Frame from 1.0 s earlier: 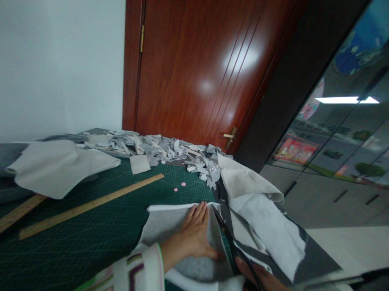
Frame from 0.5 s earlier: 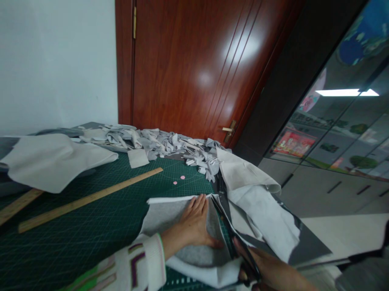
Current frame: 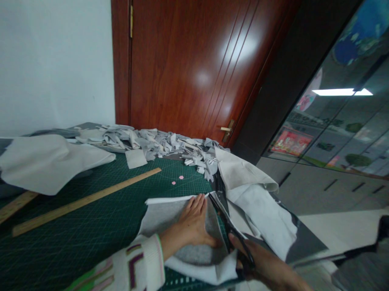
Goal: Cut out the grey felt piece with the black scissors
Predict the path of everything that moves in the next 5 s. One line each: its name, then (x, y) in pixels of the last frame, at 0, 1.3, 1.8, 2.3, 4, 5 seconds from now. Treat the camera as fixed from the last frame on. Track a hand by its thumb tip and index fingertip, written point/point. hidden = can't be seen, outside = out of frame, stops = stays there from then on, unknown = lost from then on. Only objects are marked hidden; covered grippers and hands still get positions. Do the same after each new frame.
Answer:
black scissors: hidden (233, 224) (235, 226) (236, 226) (246, 214) (197, 178)
grey felt piece: (181, 237) (182, 230) (183, 233) (182, 232) (183, 234) (172, 231)
left hand: (220, 249)/(205, 199) (220, 246)/(206, 200) (220, 247)/(207, 200) (219, 247)/(206, 200) (220, 248)/(206, 200) (185, 204)/(183, 204)

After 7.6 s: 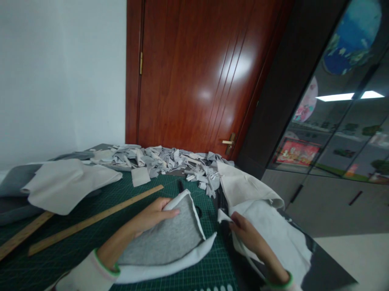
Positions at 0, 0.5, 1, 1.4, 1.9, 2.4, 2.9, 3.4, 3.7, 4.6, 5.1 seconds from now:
grey felt piece: (168, 239) (171, 229) (197, 266) (188, 258) (191, 277) (179, 256) (168, 269) (160, 267) (157, 274) (184, 274) outside
left hand: (180, 210)/(180, 209) (184, 200)/(180, 202) (198, 218)/(189, 209) (172, 223)/(164, 216) (160, 234)/(159, 215) (123, 233)/(128, 228) (120, 251)/(130, 244) (117, 241)/(123, 246) (112, 236)/(118, 241) (143, 273)/(149, 256) (136, 258)/(131, 274)

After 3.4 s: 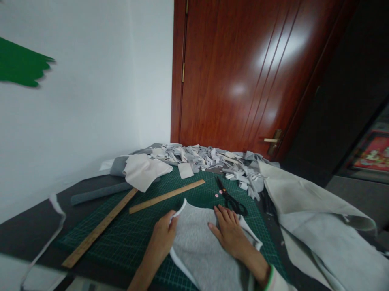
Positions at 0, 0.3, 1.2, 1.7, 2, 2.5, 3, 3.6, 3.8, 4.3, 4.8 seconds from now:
grey felt piece: (210, 247) (209, 251) (239, 257) (237, 272) (226, 275) (221, 271) (220, 269) (214, 255) (211, 249) (209, 258) (210, 268)
left hand: (178, 216)/(181, 221) (176, 211)/(179, 216) (204, 243)/(205, 233) (197, 231)/(192, 242) (194, 235)/(193, 245) (194, 241)/(194, 249) (184, 245)/(189, 238) (178, 238)/(183, 250) (181, 241)/(184, 244) (168, 237)/(170, 248) (167, 249)/(168, 257)
right hand: (209, 225)/(214, 209) (215, 224)/(217, 225) (270, 225)/(256, 224) unknown

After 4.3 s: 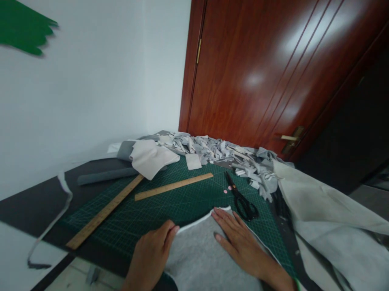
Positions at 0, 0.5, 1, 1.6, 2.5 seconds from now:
grey felt piece: (216, 255) (217, 265) (221, 262) (216, 260) (218, 268)
left hand: (174, 228)/(176, 238) (173, 240)/(174, 248) (172, 231)/(169, 247) (170, 231)/(169, 245) (174, 193)/(173, 200)
right hand: (217, 237)/(212, 215) (220, 239)/(214, 217) (208, 279)/(194, 255) (204, 239)/(198, 215) (235, 226)/(248, 231)

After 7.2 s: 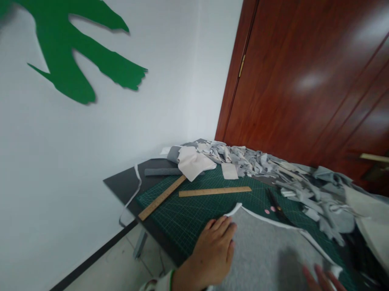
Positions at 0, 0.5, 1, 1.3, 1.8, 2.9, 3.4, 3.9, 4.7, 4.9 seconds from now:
grey felt piece: (264, 255) (263, 259) (251, 251) (248, 253) (249, 251) (261, 262) (279, 263) (272, 267) (270, 263) (268, 262)
left hand: (235, 243)/(239, 226) (227, 239)/(233, 224) (222, 233)/(227, 219) (221, 232)/(226, 218) (222, 231)/(227, 217) (221, 224)/(224, 213) outside/(291, 268) outside outside outside

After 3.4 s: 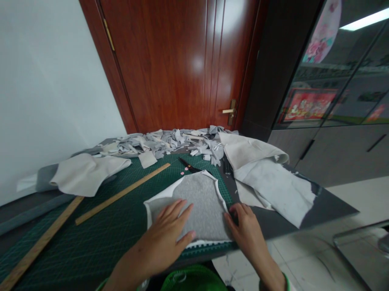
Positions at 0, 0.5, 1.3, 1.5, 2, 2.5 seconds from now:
left hand: (191, 233)/(193, 208) (216, 217)/(221, 200) (233, 241)/(225, 198) (232, 245)/(227, 202) (233, 261)/(237, 213) (231, 240)/(237, 213)
right hand: (229, 212)/(229, 214) (227, 217)/(227, 226) (220, 188)/(223, 189) (223, 186)/(223, 188) (223, 182)/(225, 184) (210, 173)/(209, 171)

